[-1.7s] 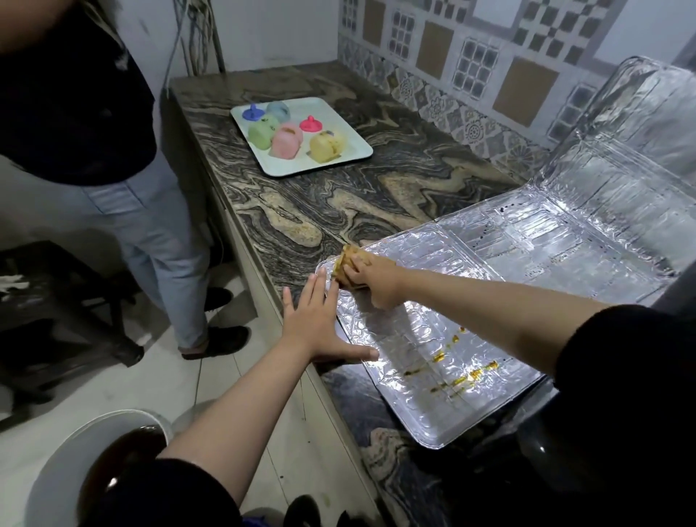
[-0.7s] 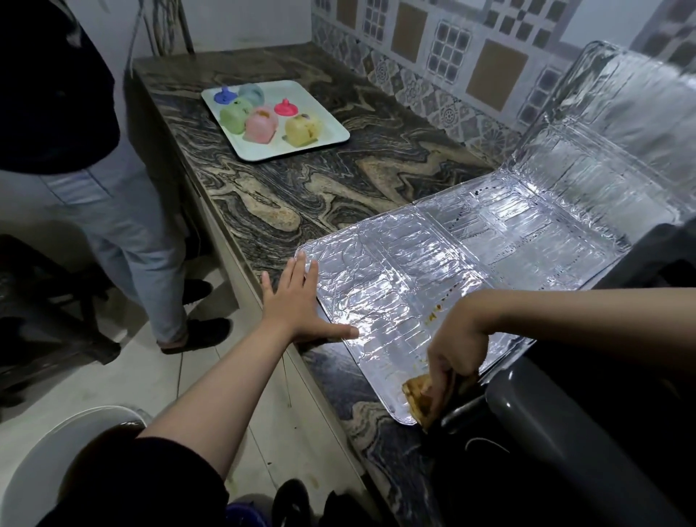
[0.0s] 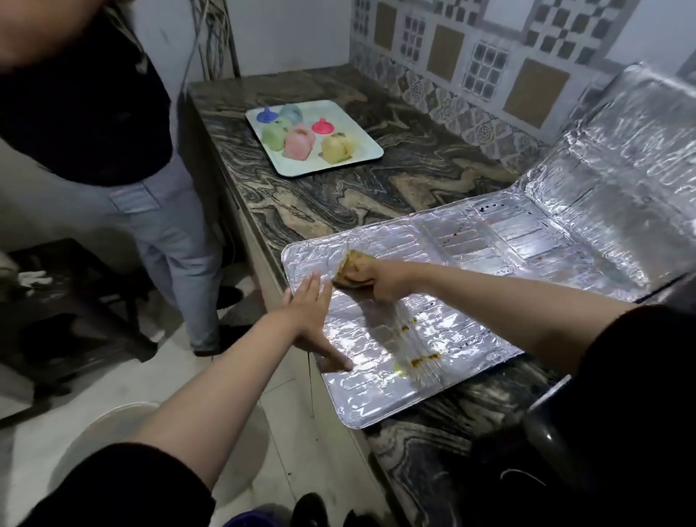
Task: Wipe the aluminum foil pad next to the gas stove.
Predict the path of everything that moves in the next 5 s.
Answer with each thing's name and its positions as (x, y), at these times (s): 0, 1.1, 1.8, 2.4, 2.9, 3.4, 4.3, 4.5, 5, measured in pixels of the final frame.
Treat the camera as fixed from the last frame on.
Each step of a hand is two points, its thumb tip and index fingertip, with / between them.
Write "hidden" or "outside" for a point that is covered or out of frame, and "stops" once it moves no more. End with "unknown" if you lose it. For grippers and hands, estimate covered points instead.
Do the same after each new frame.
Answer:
yellow-brown wiping cloth: (353, 271) (373, 300) (435, 356) (395, 289) (460, 384) (417, 226) (488, 355) (503, 312) (436, 275)
left hand: (350, 364)/(329, 276) (350, 364)/(327, 272) (374, 358)/(357, 273) (396, 333)/(367, 280) (397, 332)/(367, 280) (406, 325)/(393, 276) (420, 325)/(391, 275) stops
right hand: (377, 289)/(352, 281) (396, 310)/(360, 305) (466, 321)/(426, 345) (422, 325)/(391, 284) (505, 384)/(465, 400) (433, 238)/(408, 233) (532, 350)/(497, 369) (507, 293)/(482, 317) (466, 282)/(451, 287)

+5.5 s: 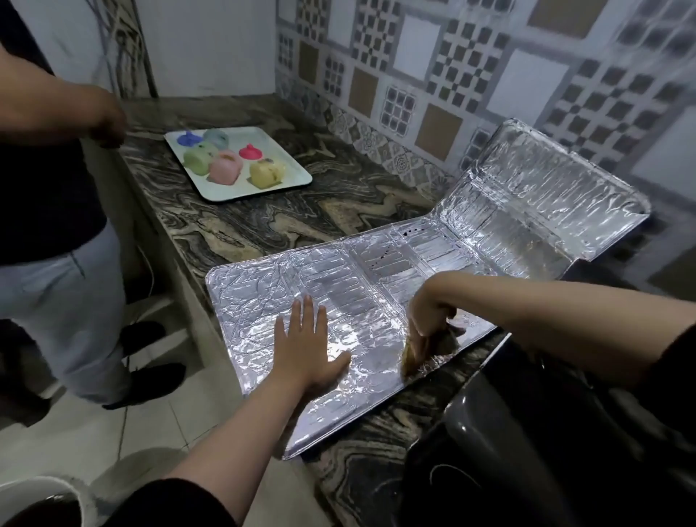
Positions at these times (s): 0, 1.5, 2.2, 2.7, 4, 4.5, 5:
aluminum foil pad: (433, 272) (394, 277) (404, 277) (401, 285) (382, 302) (377, 306) (375, 301)
yellow-brown wiping cloth: hidden (354, 296) (404, 306) (339, 249) (353, 261) (332, 290) (374, 284)
left hand: (351, 347)/(321, 301) (354, 326)/(321, 289) (357, 326)/(340, 287) (356, 328)/(340, 288) (337, 342)/(309, 299) (344, 345)/(310, 297) (346, 346)/(311, 297)

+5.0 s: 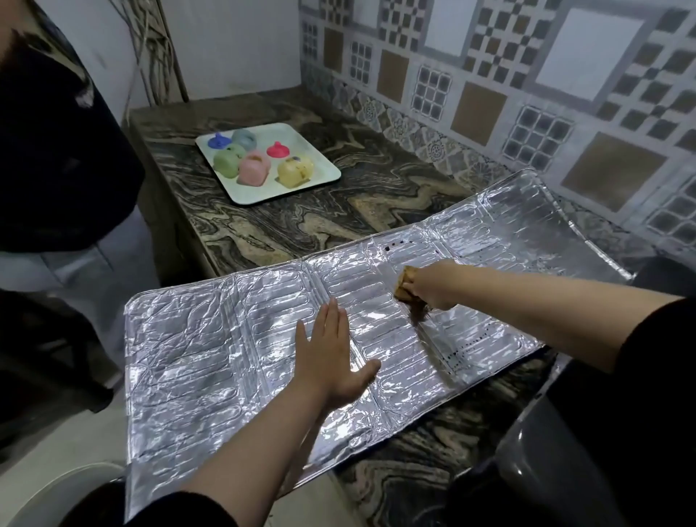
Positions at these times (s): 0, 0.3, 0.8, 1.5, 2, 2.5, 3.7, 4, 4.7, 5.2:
aluminum foil pad: (411, 308) (407, 308) (409, 302) (406, 308) (412, 313) (408, 306) (398, 318) (397, 309) (401, 311) (406, 311)
yellow-brown wiping cloth: (409, 287) (424, 259) (379, 245) (433, 320) (486, 365) (397, 306) (441, 267) (394, 241) (439, 314) (423, 270)
left hand: (381, 357)/(342, 303) (389, 353)/(346, 298) (394, 348)/(355, 279) (393, 347)/(354, 279) (393, 346)/(354, 278) (391, 346)/(354, 280) (401, 339)/(357, 272) (426, 335)/(389, 280) stops
right hand: (436, 299)/(412, 286) (427, 245)/(412, 250) (399, 269)/(380, 239) (464, 326)/(445, 330) (492, 376)/(490, 372) (428, 326)/(397, 312) (435, 256)/(432, 266) (413, 242)/(406, 243) (472, 328)/(457, 333) unknown

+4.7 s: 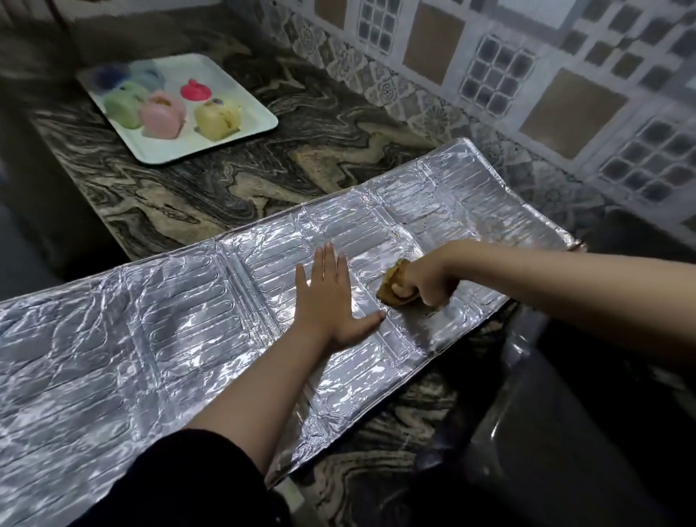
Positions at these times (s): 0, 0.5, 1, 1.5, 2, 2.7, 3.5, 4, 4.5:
aluminum foil pad: (356, 285) (361, 284) (356, 285) (356, 285) (355, 284) (355, 285) (293, 316) stops
yellow-brown wiping cloth: (397, 284) (377, 236) (359, 193) (391, 243) (452, 299) (467, 284) (346, 198) (343, 263) (352, 293)
left hand: (384, 310)/(340, 250) (384, 310)/(340, 249) (385, 309)/(340, 248) (385, 310)/(341, 249) (386, 309)/(342, 249) (386, 313)/(339, 251) (348, 318)/(297, 255) (349, 320)/(296, 256) (341, 341)/(277, 255)

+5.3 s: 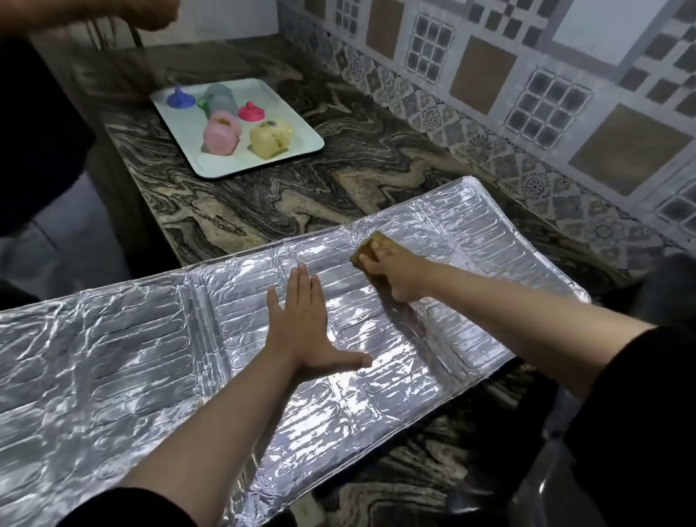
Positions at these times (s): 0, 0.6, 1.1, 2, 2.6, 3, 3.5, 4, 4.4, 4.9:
yellow-brown wiping cloth: (372, 252) (428, 268) (336, 265) (319, 244) (331, 261) (383, 292) (422, 255) (407, 244) (409, 268) (401, 282)
left hand: (375, 360)/(315, 271) (377, 362)/(316, 271) (377, 358)/(311, 270) (378, 352)/(310, 270) (380, 349)/(310, 269) (380, 352)/(310, 271) (403, 307)/(346, 246) (395, 304)/(347, 244) stops
right hand: (392, 289)/(358, 253) (455, 284)/(419, 267) (357, 288)/(328, 275) (347, 267)/(301, 254) (362, 287)/(318, 273) (409, 293)/(380, 302) (438, 242)/(419, 238) (410, 234)/(413, 232) (414, 248)/(424, 250) (397, 277)/(410, 269)

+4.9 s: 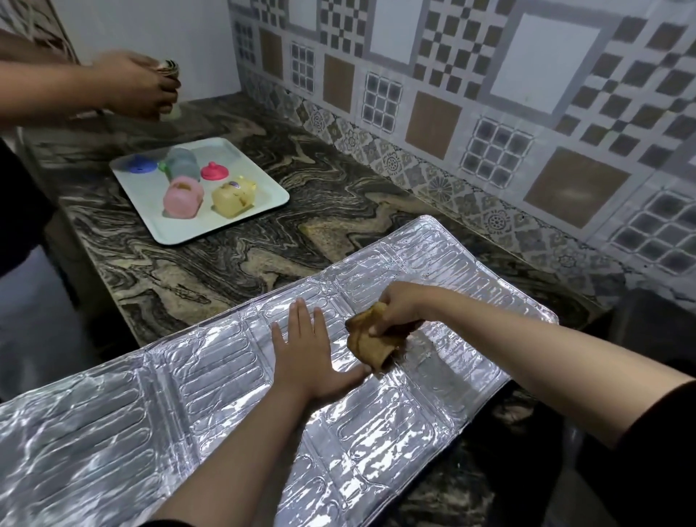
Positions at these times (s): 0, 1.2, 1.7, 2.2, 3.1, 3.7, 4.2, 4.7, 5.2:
aluminum foil pad: (291, 396) (292, 400) (294, 402) (237, 441) (240, 430) (242, 429) stops
yellow-brown wiping cloth: (375, 338) (395, 335) (467, 395) (369, 266) (451, 411) (352, 283) (379, 347) (443, 426) (390, 431)
left hand: (373, 365)/(316, 303) (372, 368)/(317, 303) (372, 374)/(316, 305) (355, 381)/(303, 302) (378, 380)/(325, 309) (381, 380)/(324, 309) (384, 393)/(326, 310) (385, 393)/(326, 310) (360, 350)/(326, 311)
right hand: (370, 333)/(382, 323) (423, 341)/(405, 348) (489, 382)/(487, 398) (391, 280)/(364, 271) (482, 389)/(465, 411) (385, 285)/(357, 287) (414, 348)/(381, 352) (475, 392)/(470, 419) (430, 431)/(384, 430)

